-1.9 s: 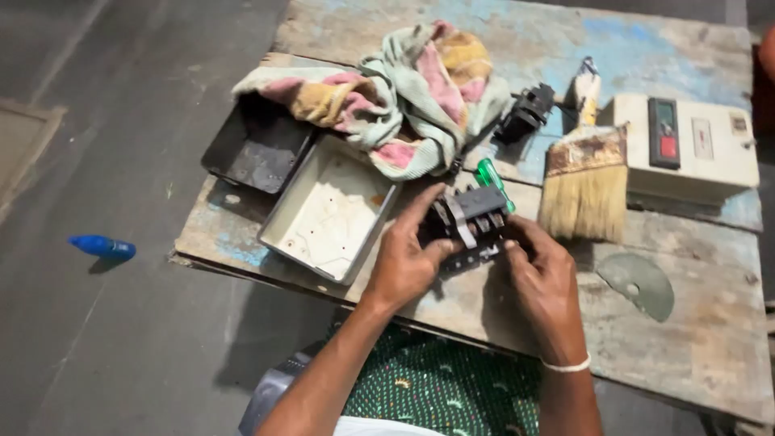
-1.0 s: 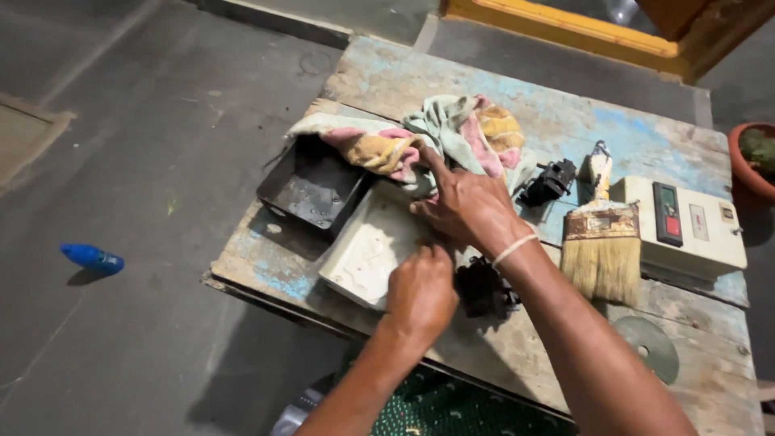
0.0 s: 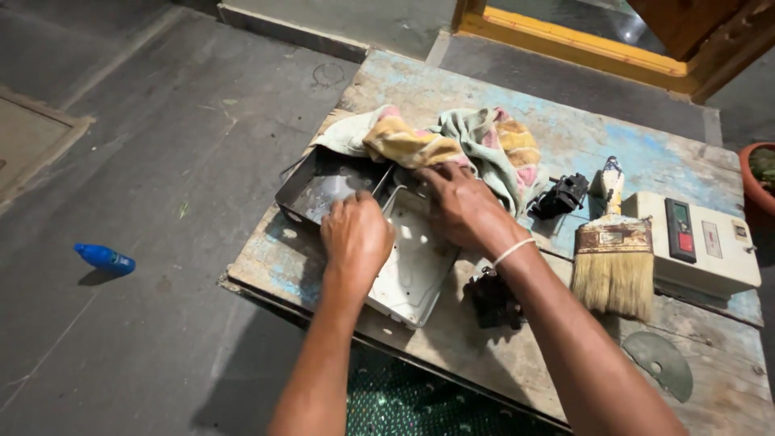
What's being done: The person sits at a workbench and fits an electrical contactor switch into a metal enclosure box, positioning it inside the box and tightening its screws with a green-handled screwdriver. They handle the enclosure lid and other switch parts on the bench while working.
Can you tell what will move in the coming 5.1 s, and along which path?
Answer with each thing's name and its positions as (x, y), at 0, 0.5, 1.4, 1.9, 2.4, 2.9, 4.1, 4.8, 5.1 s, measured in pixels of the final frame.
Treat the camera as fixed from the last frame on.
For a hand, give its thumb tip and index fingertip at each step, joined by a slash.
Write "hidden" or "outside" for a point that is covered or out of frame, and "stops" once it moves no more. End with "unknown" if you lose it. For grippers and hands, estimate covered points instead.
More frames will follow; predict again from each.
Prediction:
black metal enclosure box: (332, 190) (338, 183) (424, 199) (549, 229) (705, 297) (729, 330) (724, 271) (718, 270) (682, 259)
green, pink and yellow cloth: (448, 148) (460, 142) (498, 161) stops
left hand: (381, 220)/(366, 204) (368, 202)/(367, 196) (400, 252)/(418, 248) (473, 294)/(492, 274) (568, 339)/(602, 313) (610, 278)/(602, 212) (580, 254)/(581, 222) (577, 252)/(575, 219) (557, 236)/(552, 211)
right hand: (432, 217)/(421, 164) (441, 200)/(431, 154) (473, 149)/(461, 147) (578, 215)/(560, 196) (699, 304)/(684, 292) (712, 313)/(700, 278) (585, 290)/(602, 287) (581, 305)/(594, 281) (599, 295)/(600, 274)

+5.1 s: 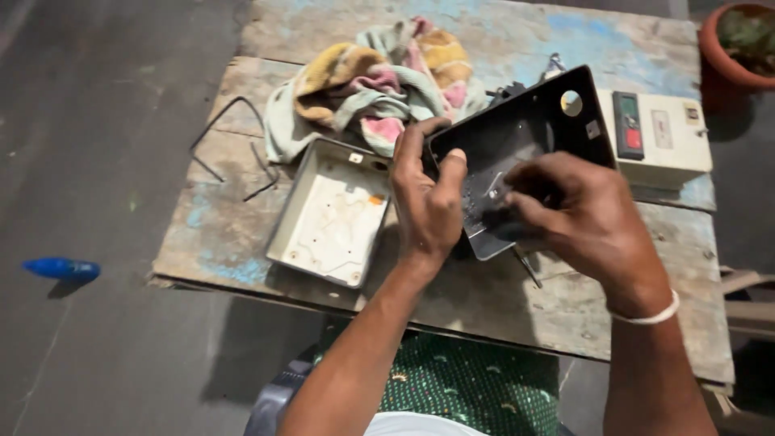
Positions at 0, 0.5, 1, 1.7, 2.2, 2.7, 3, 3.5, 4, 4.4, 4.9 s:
cream metal enclosure box: (332, 213) (332, 213) (332, 213) (332, 213) (329, 200) (297, 179) (336, 179) (320, 185) (325, 189) (329, 193) (323, 188)
black metal enclosure box: (518, 160) (231, 188) (133, 198) (38, 240) stops
small dark screw: (501, 190) (376, 169) hidden hidden hidden hidden hidden hidden hidden (324, 196) (324, 195)
left hand: (454, 153)/(447, 126) (219, 177)/(227, 163) (138, 207)/(150, 207) (264, 241)/(240, 248) (272, 267)/(216, 229) (334, 240)/(198, 209) (322, 218)/(222, 174) (250, 193)/(236, 149) (261, 189)/(246, 147) (264, 198)/(246, 145) (258, 195)/(248, 155)
right hand: (507, 208)/(509, 185) (397, 168)/(388, 159) (333, 189)/(321, 193) (306, 229)/(307, 213) (292, 267)/(312, 269) (259, 195)/(275, 222) (359, 131)/(347, 158) (381, 169)/(361, 156) (352, 181)/(335, 174) (326, 198)/(330, 189) (325, 199)/(329, 184)

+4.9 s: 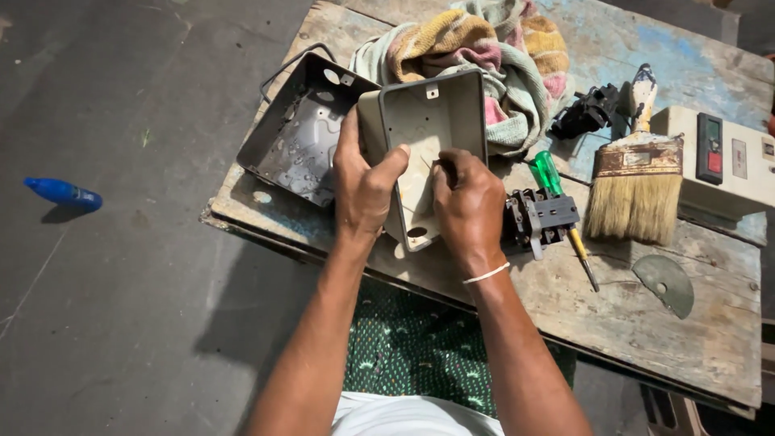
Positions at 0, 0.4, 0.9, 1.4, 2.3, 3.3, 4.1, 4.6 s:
left hand: (400, 149)/(389, 107) (421, 146)/(387, 75) (400, 149)/(393, 79) (399, 144)/(397, 77) (394, 148)/(384, 84) stops

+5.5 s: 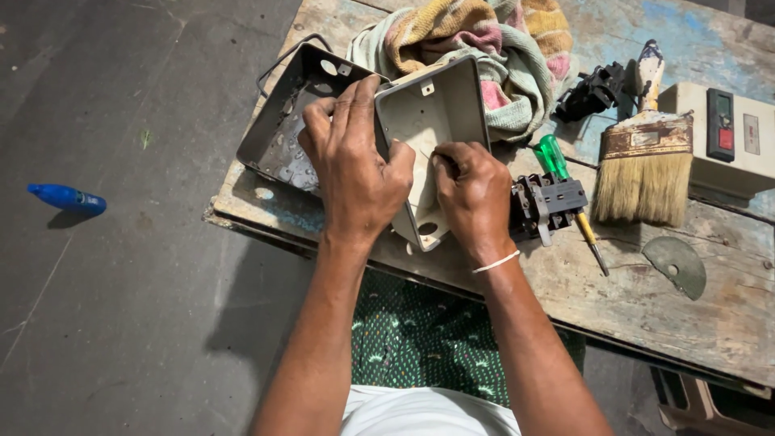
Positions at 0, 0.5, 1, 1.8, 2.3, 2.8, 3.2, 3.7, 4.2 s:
small dark screw: (434, 154) (434, 154) hidden hidden hidden (433, 160) (439, 172) stops
right hand: (438, 160)/(441, 149) (435, 155)/(442, 151) (440, 155)/(446, 159) (433, 152)/(445, 161) (432, 160)/(444, 162) (441, 154)/(452, 172) (493, 149)/(487, 141) (434, 161)/(437, 153) (436, 160)/(441, 162)

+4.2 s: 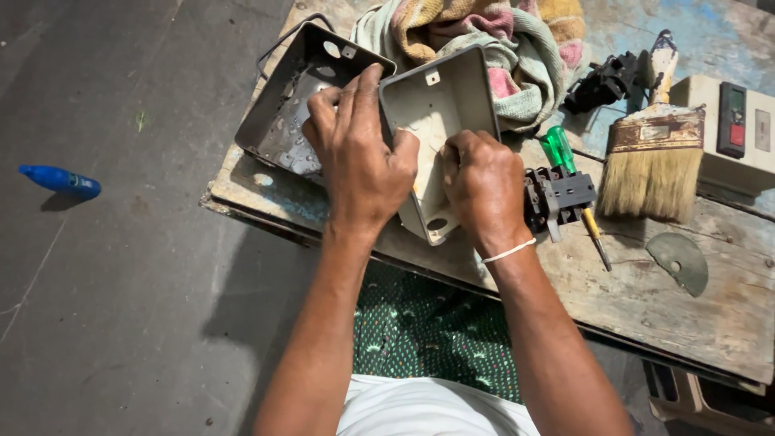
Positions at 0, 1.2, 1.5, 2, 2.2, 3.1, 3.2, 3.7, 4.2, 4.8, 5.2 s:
black and grey contactor switch: (558, 196) (654, 196) (764, 194) (699, 207) (662, 201) (622, 207) (621, 207) (614, 208) (603, 206) (600, 207) (593, 202)
cream metal enclosure box: (438, 143) (464, 172) (520, 208) (561, 229) (572, 212) stops
left hand: (396, 132)/(371, 67) (399, 122)/(400, 106) (454, 154)/(457, 149) (521, 221)/(531, 156) (539, 247)/(558, 157) (525, 238)/(530, 172) (523, 238)/(532, 172) (517, 236)/(523, 179) (506, 228)/(507, 190) (512, 223)/(511, 189) (520, 223)/(515, 187)
right hand: (448, 148)/(452, 150) (576, 203)/(654, 146) (684, 195)/(758, 130) (603, 207)/(661, 125) (576, 214)/(642, 127) (601, 184)/(604, 157) (596, 185)/(602, 158) (588, 186)/(599, 154) (581, 185)/(587, 161) (568, 179)/(569, 165) (608, 179)/(605, 166)

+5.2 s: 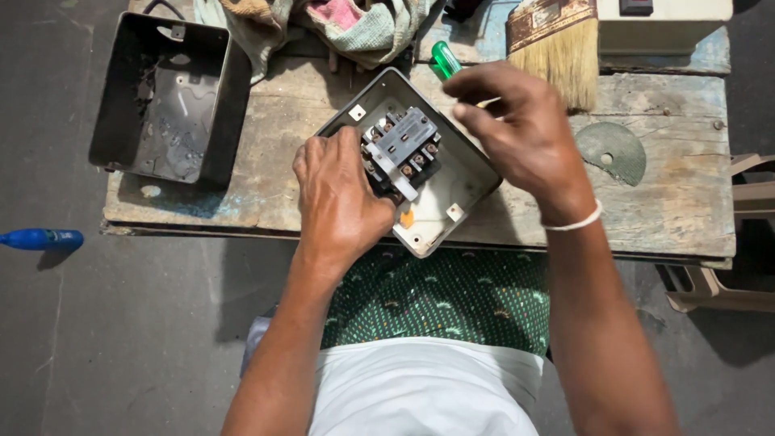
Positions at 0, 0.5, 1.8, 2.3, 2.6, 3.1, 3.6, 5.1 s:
black and grey contactor switch: (400, 150) (406, 148) (402, 143) (400, 142) (396, 141) (392, 138) (400, 132) (401, 127)
green-handled screwdriver: (452, 68) (452, 68) (452, 68) (471, 81) (505, 40) (442, 64) (439, 80) (438, 95)
left hand: (386, 186)/(361, 150) (394, 192)/(374, 122) (380, 191)/(365, 118) (399, 195)/(355, 113) (390, 190)/(358, 118) (388, 194)/(355, 113) (388, 184)/(361, 113) (392, 179)/(362, 108)
right hand: (448, 111)/(447, 95) (452, 156)/(453, 106) (466, 128)/(467, 100) (469, 88)/(484, 75) (500, 16)/outside (470, 66)/outside (440, 75)/outside (434, 86)/(484, 23)

